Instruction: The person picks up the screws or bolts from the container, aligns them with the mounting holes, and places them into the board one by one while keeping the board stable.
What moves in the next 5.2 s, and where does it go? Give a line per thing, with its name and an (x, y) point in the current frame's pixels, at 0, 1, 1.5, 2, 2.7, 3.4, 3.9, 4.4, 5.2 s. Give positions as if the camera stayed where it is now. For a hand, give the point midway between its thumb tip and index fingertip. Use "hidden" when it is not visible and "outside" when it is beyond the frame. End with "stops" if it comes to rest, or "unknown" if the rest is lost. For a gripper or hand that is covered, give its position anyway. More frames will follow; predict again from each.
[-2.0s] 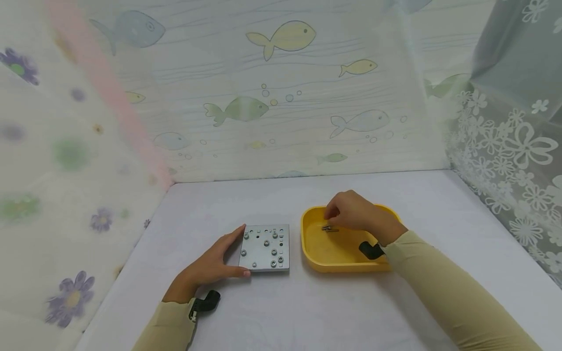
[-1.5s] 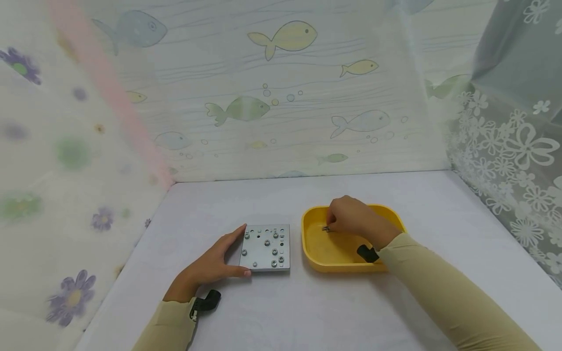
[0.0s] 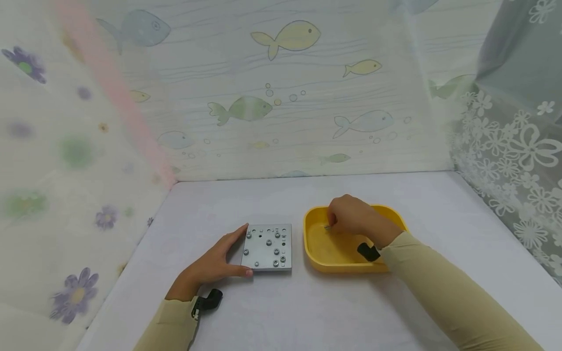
small silver screw: (328, 227) (309, 214) (294, 227) (283, 238) (282, 240) stops
right hand: (329, 229) (307, 215) (292, 226) (281, 237) (277, 240) (278, 243) (279, 239) (290, 223) (319, 216)

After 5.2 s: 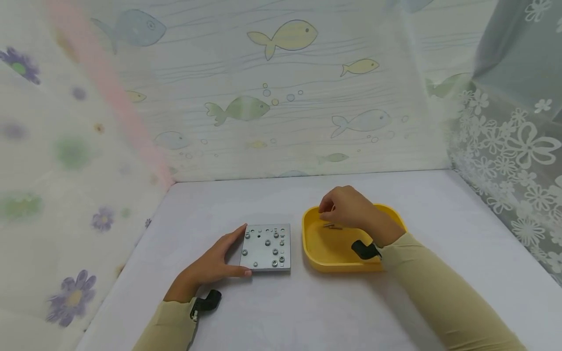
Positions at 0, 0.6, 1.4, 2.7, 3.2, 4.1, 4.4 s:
small silver screw: (328, 226) (328, 226) (331, 226) (325, 227) (319, 213) (290, 211) (282, 217)
right hand: (318, 216) (329, 223) (332, 231) (327, 226) (318, 214) (287, 209) (278, 215)

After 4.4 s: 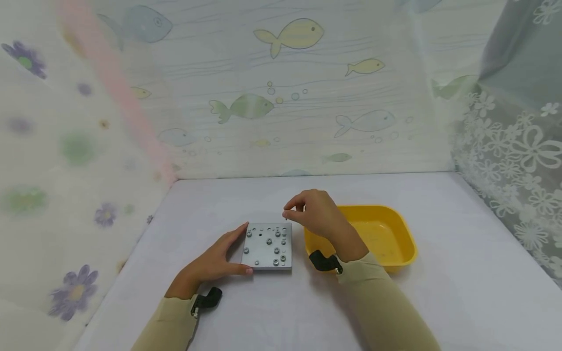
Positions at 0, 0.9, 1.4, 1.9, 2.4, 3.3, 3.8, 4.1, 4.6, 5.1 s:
small silver screw: (285, 216) (283, 229) (282, 229) (283, 228) (284, 229) (284, 232) stops
right hand: (281, 214) (278, 224) (277, 224) (278, 224) (280, 223) (281, 228) (281, 230) (282, 230) (282, 221) (295, 210)

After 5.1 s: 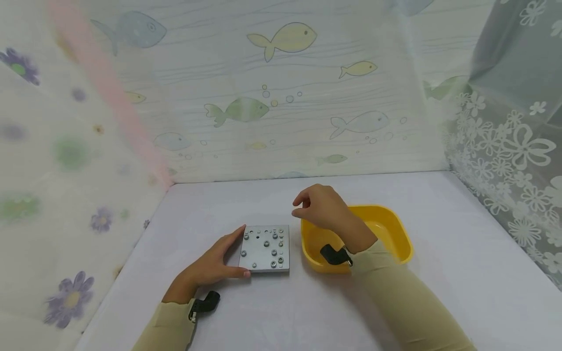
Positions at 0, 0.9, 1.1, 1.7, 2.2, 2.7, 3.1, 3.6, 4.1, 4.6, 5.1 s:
long silver screw: (336, 226) (336, 226) (335, 228) (334, 231) (334, 232) (333, 232) (329, 233) (317, 221) (292, 216) (267, 222) (257, 233)
right hand: (291, 211) (326, 221) (328, 226) (330, 231) (332, 232) (332, 232) (327, 230) (317, 218) (288, 211) (264, 215) (256, 227)

